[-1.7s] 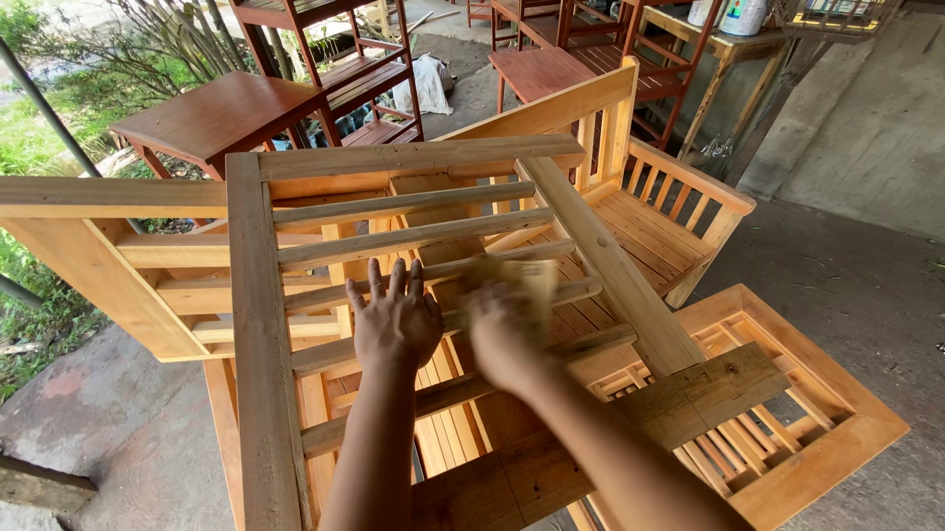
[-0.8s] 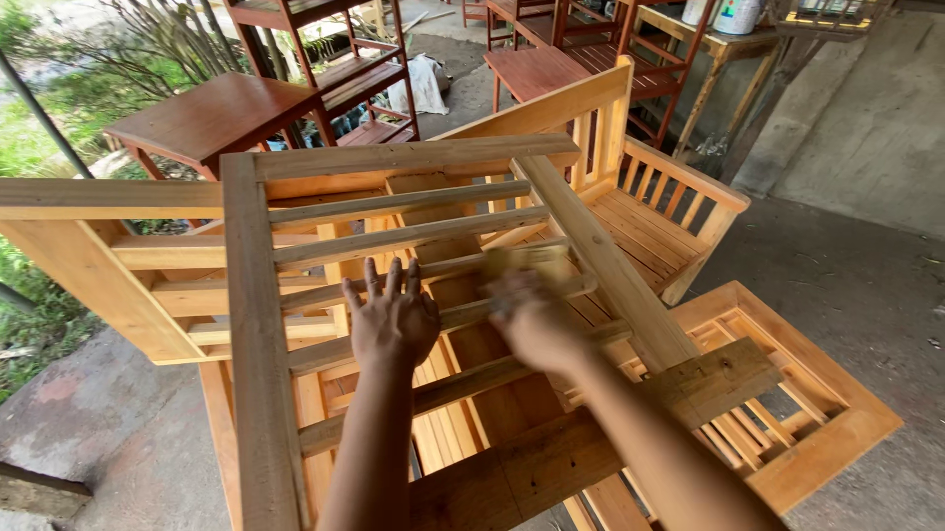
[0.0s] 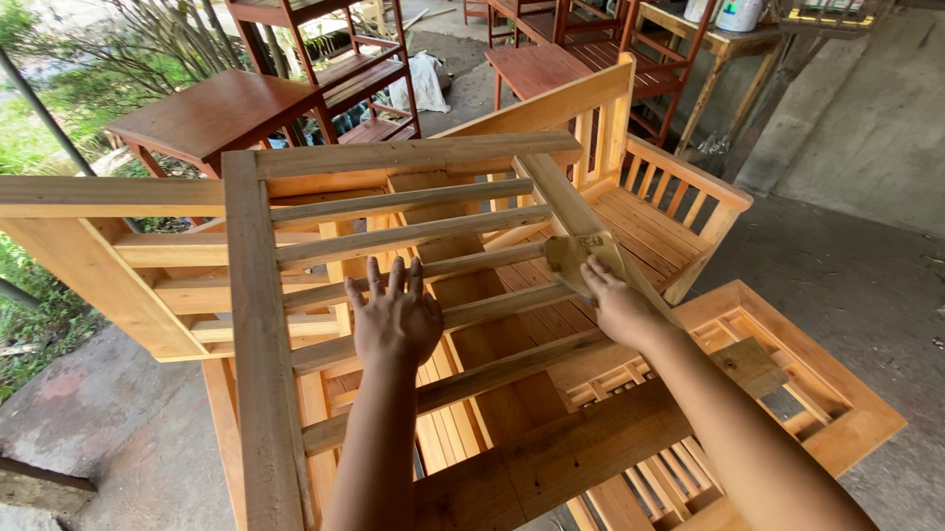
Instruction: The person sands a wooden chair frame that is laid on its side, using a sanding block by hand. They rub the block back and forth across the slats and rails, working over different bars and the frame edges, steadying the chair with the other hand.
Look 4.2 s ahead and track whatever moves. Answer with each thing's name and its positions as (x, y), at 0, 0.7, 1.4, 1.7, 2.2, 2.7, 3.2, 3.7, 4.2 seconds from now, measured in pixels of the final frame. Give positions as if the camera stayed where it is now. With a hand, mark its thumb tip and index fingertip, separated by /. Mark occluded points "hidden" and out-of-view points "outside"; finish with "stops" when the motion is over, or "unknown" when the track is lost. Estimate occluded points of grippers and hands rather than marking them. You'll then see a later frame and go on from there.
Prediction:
sanding block with tan sandpaper: (583, 261) (520, 286) (584, 268) (496, 282) (529, 270) (576, 271) (583, 269) (580, 259) (493, 284)
right hand: (576, 296)/(559, 264) (520, 306)/(491, 287) (531, 285)/(542, 270) (504, 316)/(496, 274) (508, 309)/(511, 268) (498, 280)/(545, 258) (509, 272)/(568, 245) (523, 271)/(542, 246) (512, 336)/(475, 315)

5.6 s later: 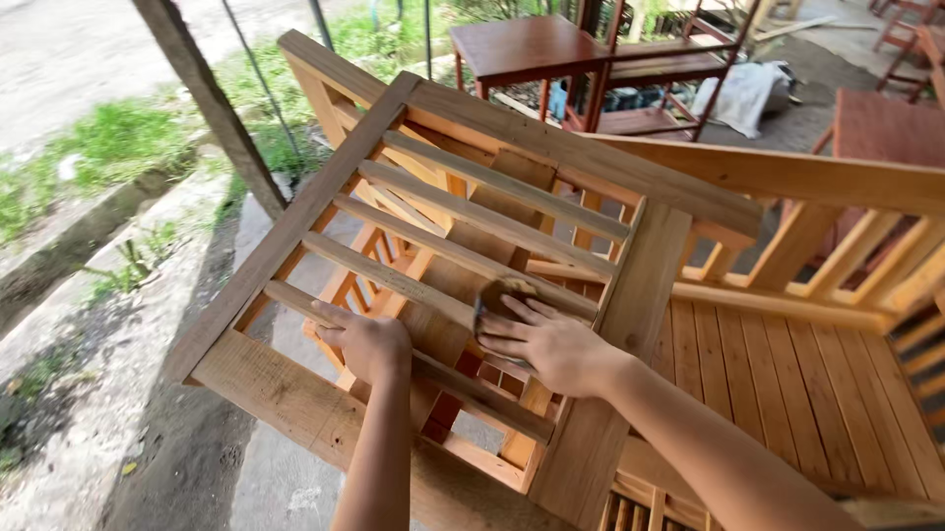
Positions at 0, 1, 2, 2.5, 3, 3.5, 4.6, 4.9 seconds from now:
sanding block with tan sandpaper: (506, 310) (563, 304) (536, 292) (519, 286) (433, 237) (392, 221) (412, 227) (489, 263)
left hand: (380, 331)/(316, 313) (393, 303)/(345, 275) (407, 296)/(359, 274) (405, 281)/(363, 275) (288, 315)/(223, 304) (320, 318)/(258, 306) (330, 279)/(316, 241) (329, 280)/(311, 240)
right hand: (510, 370)/(486, 339) (546, 361)/(520, 330) (516, 347)/(494, 315) (499, 338)/(475, 308) (430, 290)/(408, 266) (389, 273)/(365, 249) (414, 281)/(397, 246) (470, 319)/(443, 281)

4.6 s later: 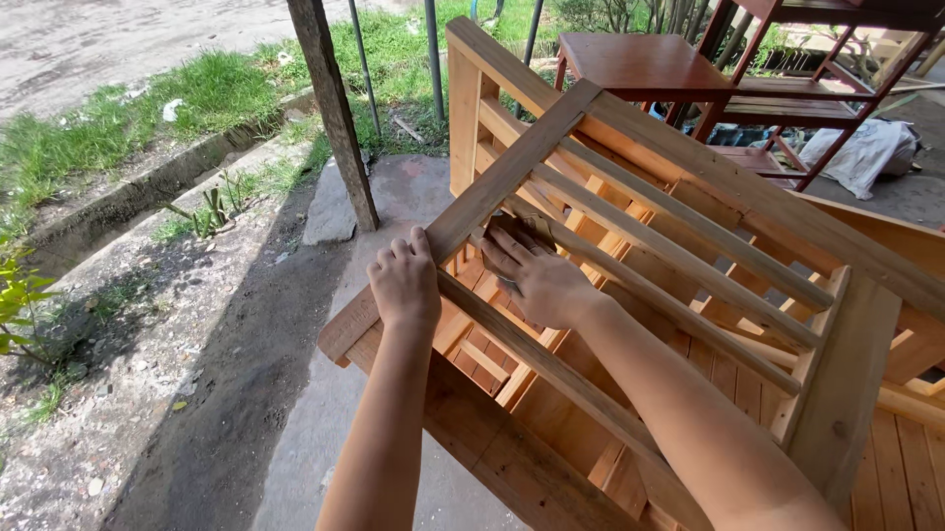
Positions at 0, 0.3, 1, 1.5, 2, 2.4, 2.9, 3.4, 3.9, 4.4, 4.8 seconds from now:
sanding block with tan sandpaper: (517, 236) (594, 291) (518, 238) (545, 260) (587, 276) (654, 312) (605, 300) (589, 298) (592, 283) stops
left hand: (420, 272)/(414, 231) (419, 273)/(410, 229) (433, 286)/(431, 229) (437, 285)/(432, 227) (442, 269)/(445, 217) (471, 283)/(484, 228) (481, 289)/(495, 229) (496, 295)/(505, 232) (496, 287)/(509, 228) (500, 294)/(514, 233) (507, 299)/(522, 237)
right hand: (510, 293)/(496, 252) (563, 346)/(540, 299) (499, 294)/(483, 253) (524, 311)/(511, 280) (560, 333)/(541, 290) (617, 370)/(602, 329) (573, 305)/(589, 282) (560, 297)/(562, 258) (569, 272)/(577, 263) (561, 287)/(560, 259) (565, 275)/(557, 242)

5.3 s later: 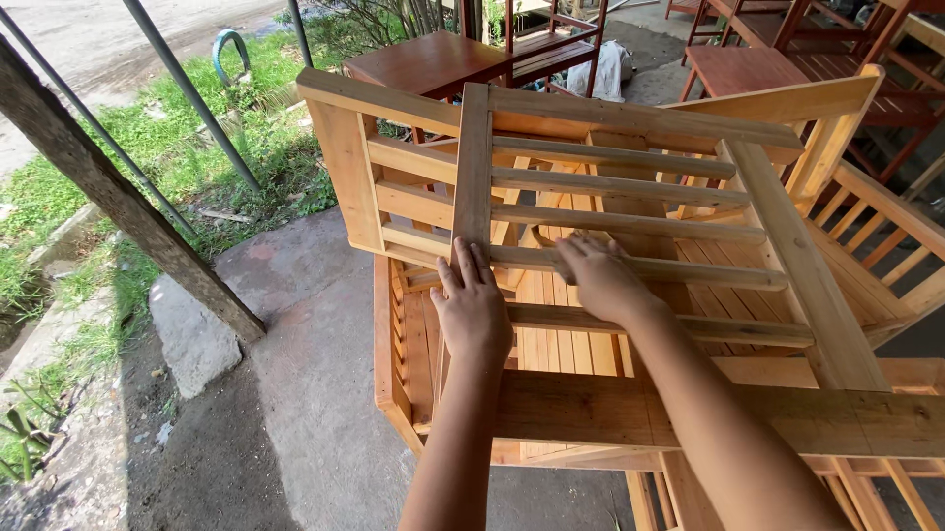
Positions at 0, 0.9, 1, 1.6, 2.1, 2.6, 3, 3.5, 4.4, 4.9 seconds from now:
sanding block with tan sandpaper: (579, 252) (627, 265) (631, 258) (698, 288) (777, 321) (723, 267) (661, 243) (590, 231) (557, 222) (551, 216)
left hand: (488, 302)/(466, 242) (487, 298)/(466, 242) (487, 297)/(467, 241) (481, 294)/(461, 236) (474, 301)/(458, 242) (472, 302)/(457, 243) (470, 307)/(454, 246) (474, 307)/(457, 245) (493, 316)/(472, 249) (493, 302)/(483, 231)
right hand: (578, 275)/(540, 237) (666, 294)/(644, 250) (668, 300)/(654, 252) (665, 327)/(652, 295) (709, 293)/(732, 276) (669, 226)/(717, 221) (604, 228)/(625, 216) (546, 246)/(557, 222) (531, 244)/(533, 210) (507, 238)/(513, 202)

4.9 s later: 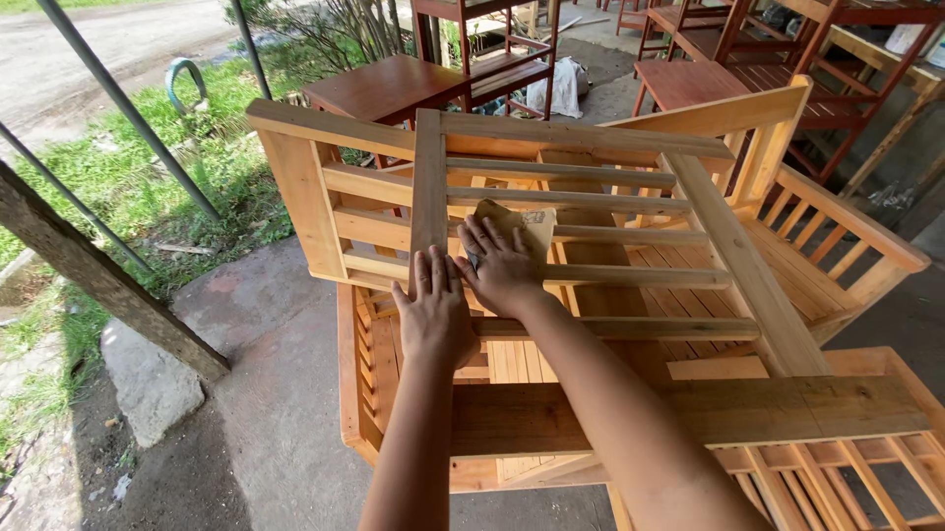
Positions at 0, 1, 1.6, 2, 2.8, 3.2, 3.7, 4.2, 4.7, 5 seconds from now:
sanding block with tan sandpaper: (512, 233) (644, 245) (669, 246) (585, 236) (597, 287) (577, 274) (528, 261) (587, 261) (633, 261) (599, 257)
unfinished slatted wooden chair frame: (577, 255) (577, 255) (577, 255) (577, 255) (577, 255) (580, 238) (586, 236) (588, 233) (588, 235) (584, 240)
left hand: (458, 323)/(444, 253) (456, 309)/(447, 237) (453, 310)/(445, 240) (466, 316)/(452, 245) (476, 309)/(467, 241) (478, 335)/(452, 271) (442, 312)/(423, 296) (442, 315)/(416, 275) (458, 318)/(443, 278) (524, 400)/(512, 369)
right hand: (469, 257)/(474, 222) (586, 238)/(607, 229) (608, 260)/(619, 231) (552, 268)/(546, 241) (551, 308)/(560, 269) (530, 306)/(527, 264) (494, 287)/(494, 253) (537, 271)/(549, 244) (577, 267)/(590, 243) (555, 279)/(559, 250)

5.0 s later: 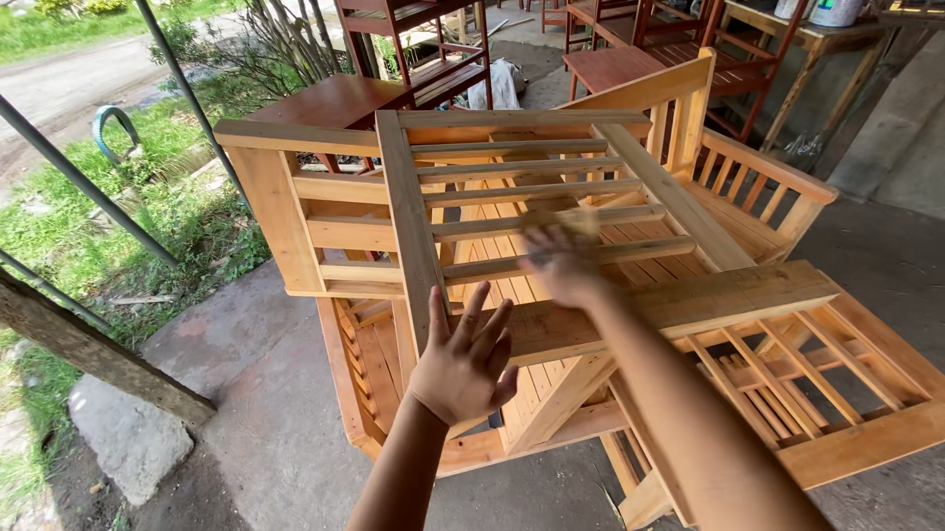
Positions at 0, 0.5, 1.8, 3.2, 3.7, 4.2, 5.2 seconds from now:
sanding block with tan sandpaper: (558, 233) (508, 284) (666, 247) (666, 259) (624, 239) (622, 247) (643, 261)
left hand: (512, 368)/(496, 343) (491, 346)/(445, 302) (595, 343)/(533, 286) (579, 354)/(529, 303) (578, 306)/(551, 277) (581, 328)/(557, 304) (595, 325)/(565, 284)
right hand: (522, 259)/(522, 233) (493, 331)/(482, 300) (630, 271)/(629, 246) (621, 282)/(616, 256) (588, 264)/(586, 234) (580, 281)/(588, 237) (606, 278)/(598, 249)

